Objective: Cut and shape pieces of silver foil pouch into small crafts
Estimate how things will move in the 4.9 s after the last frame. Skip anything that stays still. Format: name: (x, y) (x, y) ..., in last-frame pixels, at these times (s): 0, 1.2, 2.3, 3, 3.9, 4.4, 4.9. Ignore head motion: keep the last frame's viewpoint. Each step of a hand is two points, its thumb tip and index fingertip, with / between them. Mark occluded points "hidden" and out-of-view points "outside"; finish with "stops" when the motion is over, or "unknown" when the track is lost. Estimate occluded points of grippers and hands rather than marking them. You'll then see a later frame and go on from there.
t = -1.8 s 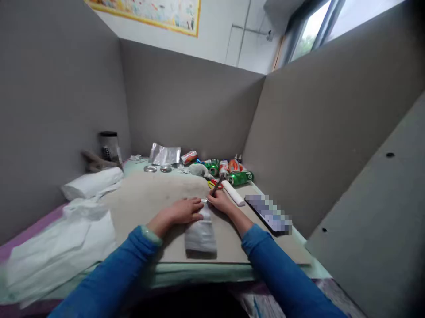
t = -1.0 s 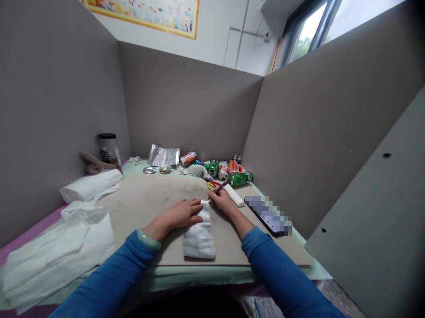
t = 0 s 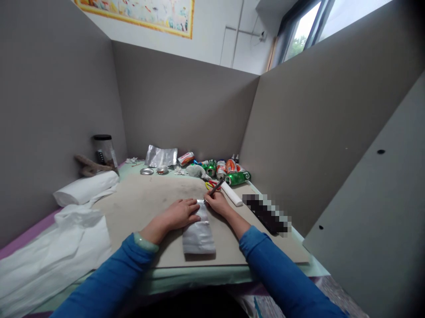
silver foil strip: (199, 229) (199, 229) (198, 229) (198, 229) (197, 222) (206, 210) (202, 198)
dark pen: (214, 189) (213, 190) (214, 189) (217, 188) (223, 186) (227, 185) (234, 191)
left hand: (200, 218)/(201, 210) (199, 219)/(200, 209) (200, 218)/(200, 210) (199, 219)/(201, 209) (196, 213)/(198, 203) (194, 207)/(190, 205) (193, 204)/(185, 204)

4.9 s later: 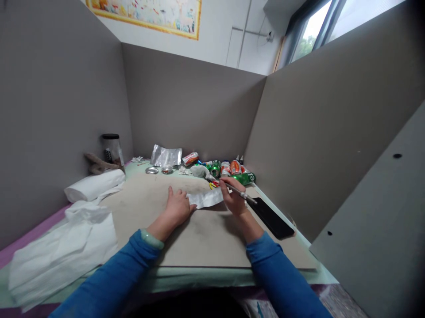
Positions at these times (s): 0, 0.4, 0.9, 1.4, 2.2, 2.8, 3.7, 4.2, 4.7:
silver foil strip: (206, 199) (202, 197) (207, 207) (208, 198) (197, 195) (198, 191) stops
dark pen: (239, 193) (207, 204) (216, 192) (202, 203) (208, 205) (214, 191) (211, 194) (209, 195) (210, 198)
left hand: (198, 205)/(189, 204) (197, 203)/(188, 205) (192, 207)/(196, 201) (194, 209)/(193, 208) (190, 211)/(194, 208) (196, 211)/(196, 211) (194, 212)/(200, 206) (193, 213)/(200, 205) (192, 206)/(196, 208)
right hand: (221, 184)/(219, 181) (198, 200)/(196, 198) (206, 193)/(204, 191) (209, 204)/(209, 199) (203, 200)/(202, 196) (202, 197)/(203, 200) (199, 202)/(200, 206) (199, 203)/(199, 207) (203, 199)/(203, 198)

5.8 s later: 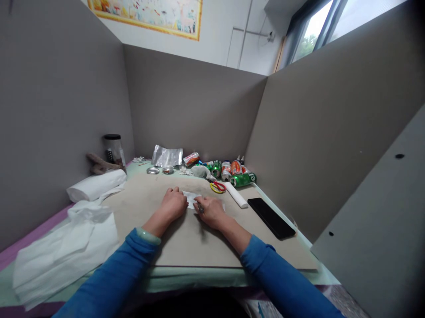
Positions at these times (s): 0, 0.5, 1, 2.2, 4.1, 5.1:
silver foil strip: (199, 201) (205, 207) (204, 208) (198, 214) (201, 227) (201, 228)
dark pen: (200, 208) (220, 185) (222, 193) (222, 224) (216, 189) (216, 190)
red and yellow scissors: (216, 186) (215, 187) (214, 191) (212, 226) (206, 243) (206, 243)
left hand: (188, 203)/(184, 204) (195, 210)/(186, 205) (192, 211)/(189, 202) (195, 223)/(191, 206) (201, 217)/(203, 213) (203, 217)/(207, 213)
right hand: (195, 205)/(195, 201) (220, 188)/(220, 185) (221, 198)/(221, 194) (218, 220)/(212, 214) (206, 194)/(207, 199) (208, 196)/(207, 201)

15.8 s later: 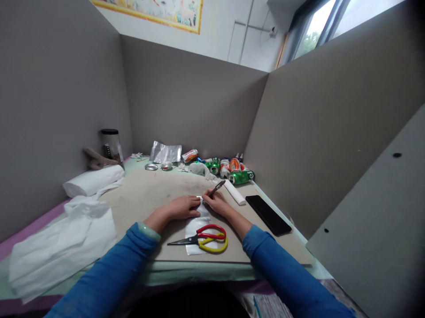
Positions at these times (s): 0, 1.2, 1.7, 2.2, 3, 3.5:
silver foil strip: (198, 223) (198, 223) (198, 210) (194, 202) (198, 196) (197, 198)
dark pen: (216, 189) (215, 188) (225, 192) (201, 214) (205, 206) (207, 209)
red and yellow scissors: (202, 238) (202, 238) (206, 219) (198, 207) (205, 184) (205, 184)
left hand: (201, 215)/(203, 210) (200, 215)/(203, 209) (194, 204)/(189, 201) (182, 196)/(180, 201) (191, 204)/(195, 206) (189, 209)/(194, 205)
right hand: (204, 196)/(205, 200) (205, 195)/(205, 198) (211, 188)/(209, 189) (203, 203)/(202, 202) (199, 199)/(197, 197) (197, 200)/(194, 199)

